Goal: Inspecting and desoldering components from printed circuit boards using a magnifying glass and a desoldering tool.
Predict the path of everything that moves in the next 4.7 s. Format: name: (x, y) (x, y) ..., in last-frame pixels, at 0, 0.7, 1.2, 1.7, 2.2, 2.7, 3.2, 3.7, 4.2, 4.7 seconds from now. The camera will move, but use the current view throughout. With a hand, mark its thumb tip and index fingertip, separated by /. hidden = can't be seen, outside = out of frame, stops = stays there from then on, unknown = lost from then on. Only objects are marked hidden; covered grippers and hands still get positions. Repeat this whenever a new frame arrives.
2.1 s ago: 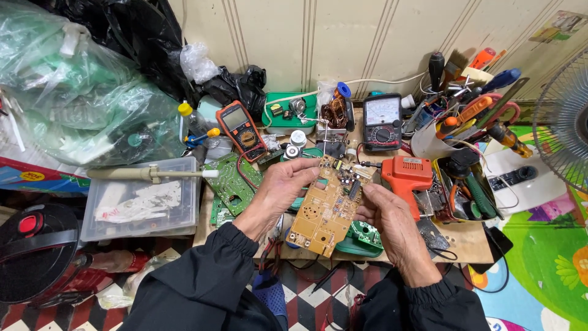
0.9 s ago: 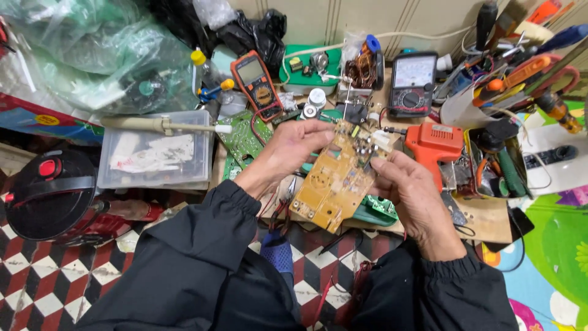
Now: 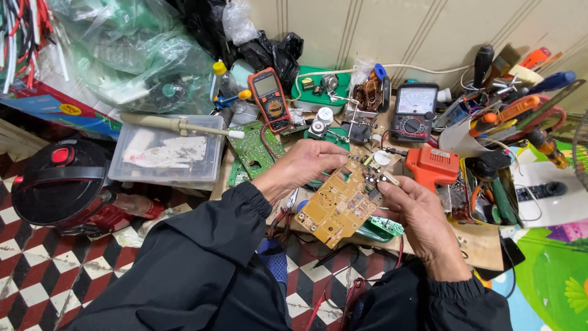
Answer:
tan and green circuit board: (345, 200) (353, 191) (429, 188) (446, 194) (421, 184) (411, 179) (405, 180) (414, 183) (407, 182) (388, 207)
left hand: (342, 160)/(346, 156) (352, 165)/(360, 158) (388, 185)/(400, 162) (383, 206)/(396, 201) (365, 201)/(372, 188) (364, 212)/(366, 199) (361, 214)/(362, 203) (370, 222)/(378, 217) (381, 227)/(383, 223) (375, 254)/(380, 255)
right hand: (381, 184)/(379, 182) (386, 198)/(389, 181) (423, 236)/(430, 214) (431, 246)/(427, 226) (444, 236)/(462, 202) (415, 214)/(422, 182) (409, 214)/(415, 183) (416, 216)/(409, 184) (408, 214)/(408, 184) (408, 238)/(398, 213)

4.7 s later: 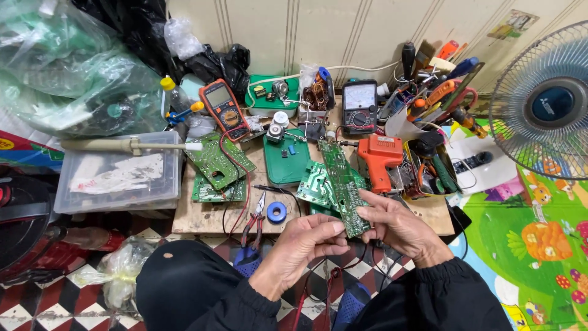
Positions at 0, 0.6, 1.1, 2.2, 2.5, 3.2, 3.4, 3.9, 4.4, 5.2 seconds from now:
tan and green circuit board: (344, 188) (349, 199) (336, 192) (330, 185) (326, 186) (366, 233) (365, 240) (365, 241) (361, 242) (346, 237)
orange soldering gun: (379, 155) (379, 155) (379, 155) (398, 147) (398, 156) (393, 163) stops
left hand: (337, 227)/(342, 228) (342, 229)/(349, 227) (321, 218)/(326, 218) (327, 213)/(328, 212) (321, 208)/(329, 212) (324, 228)/(326, 218) (326, 230)/(326, 221) (330, 231)/(329, 223) (327, 231)/(326, 219) (320, 217)/(317, 205)
right hand: (365, 212)/(354, 194) (369, 214)/(362, 203) (351, 204)/(355, 195) (381, 165)/(382, 177) (379, 173)/(379, 182) (391, 190)/(369, 196) (374, 217)/(364, 203) (376, 222)/(366, 205) (373, 223)/(364, 205) (359, 224)/(358, 205)

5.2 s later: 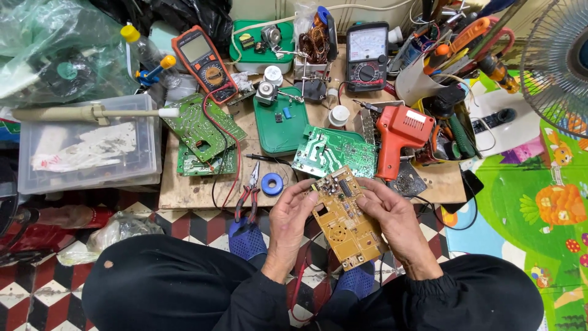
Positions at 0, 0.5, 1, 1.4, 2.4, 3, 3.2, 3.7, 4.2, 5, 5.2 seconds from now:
tan and green circuit board: (345, 217) (342, 216) (342, 217) (340, 217) (336, 218) (332, 220) (330, 221) (329, 226) (329, 226) stops
right hand: (359, 203)/(359, 180) (356, 206)/(355, 181) (354, 208)/(354, 181) (356, 205)/(354, 183) (352, 205)/(351, 186) (345, 210)/(343, 189) (343, 212)/(342, 191) (335, 214)/(335, 192) (336, 214)/(335, 191) (340, 209)/(338, 191) (342, 208)/(339, 193)

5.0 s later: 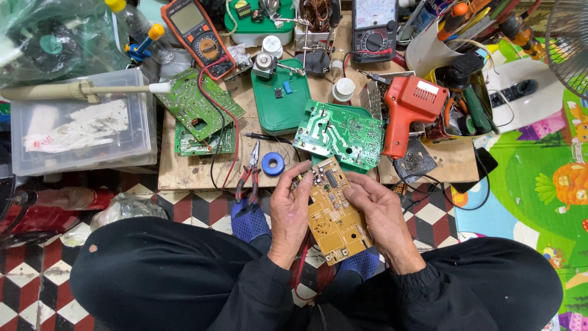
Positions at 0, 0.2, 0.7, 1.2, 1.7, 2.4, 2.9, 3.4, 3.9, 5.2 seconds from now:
tan and green circuit board: (336, 211) (338, 212) (338, 213) (336, 212) (335, 207) (330, 202) (326, 209) (315, 189) (336, 182) (339, 189)
left hand: (312, 177)/(312, 165) (311, 177)/(312, 164) (315, 180)/(313, 162) (314, 181)/(313, 162) (313, 179)/(314, 168) (316, 181)/(313, 166) (309, 181)/(308, 177) (301, 179)/(307, 168) (306, 182)/(314, 168) (308, 179)/(313, 172)
right hand: (345, 193)/(343, 174) (347, 192)/(344, 177) (348, 191)/(346, 177) (348, 191)/(345, 177) (343, 191)/(344, 171) (338, 195)/(339, 173) (331, 205)/(330, 181) (324, 209)/(322, 184) (321, 209)/(318, 184) (313, 216)/(313, 191)

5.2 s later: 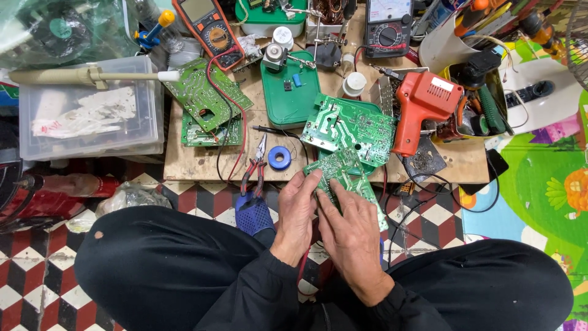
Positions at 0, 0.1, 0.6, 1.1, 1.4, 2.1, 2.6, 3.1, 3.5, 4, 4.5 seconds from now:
tan and green circuit board: (347, 187) (336, 191) (333, 208) (325, 184) (333, 155) (331, 172) (326, 185) (309, 191) (315, 193) (319, 200) (311, 208)
orange soldering gun: (426, 99) (426, 99) (426, 99) (426, 99) (426, 99) (456, 95) (508, 119) (460, 88) (451, 85) (455, 87) (502, 133)
left hand: (316, 176)/(321, 169) (314, 174)/(319, 168) (320, 173)/(320, 165) (317, 130)/(296, 117) (339, 93)/(306, 73) (324, 132)/(327, 130) (312, 139)/(318, 137) (298, 146)/(301, 134) (309, 151)/(311, 140) (309, 150)/(311, 136) (295, 164)/(305, 148)
right hand: (321, 214)/(321, 188) (330, 208)/(333, 185) (376, 185)/(385, 162) (482, 129)/(490, 111) (428, 135)/(431, 136) (442, 117)/(429, 132) (459, 137)/(450, 136) (431, 113)/(433, 116) (426, 111)/(428, 108) (420, 115)/(429, 123) (448, 155)/(446, 163)

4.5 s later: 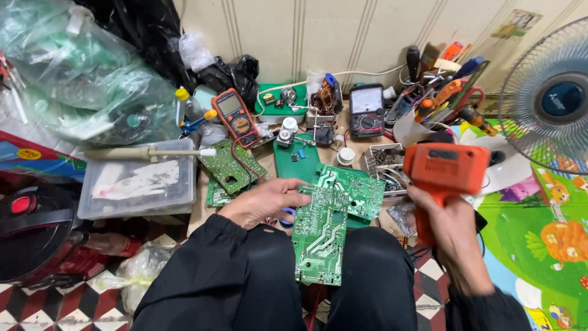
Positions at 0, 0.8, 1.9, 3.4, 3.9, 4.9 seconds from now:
orange soldering gun: (444, 175) (393, 210) (387, 208) (387, 207) (389, 208) (400, 215)
left hand: (309, 200)/(314, 192) (303, 198)/(306, 196) (303, 199)/(309, 192) (303, 199)/(297, 198) (304, 199)/(292, 200) (306, 197)/(316, 194)
right hand: (413, 190)/(415, 198) (367, 236)/(365, 242) (365, 234)/(364, 247) (364, 233)/(363, 246) (364, 234)/(364, 248) (373, 242)/(371, 254)

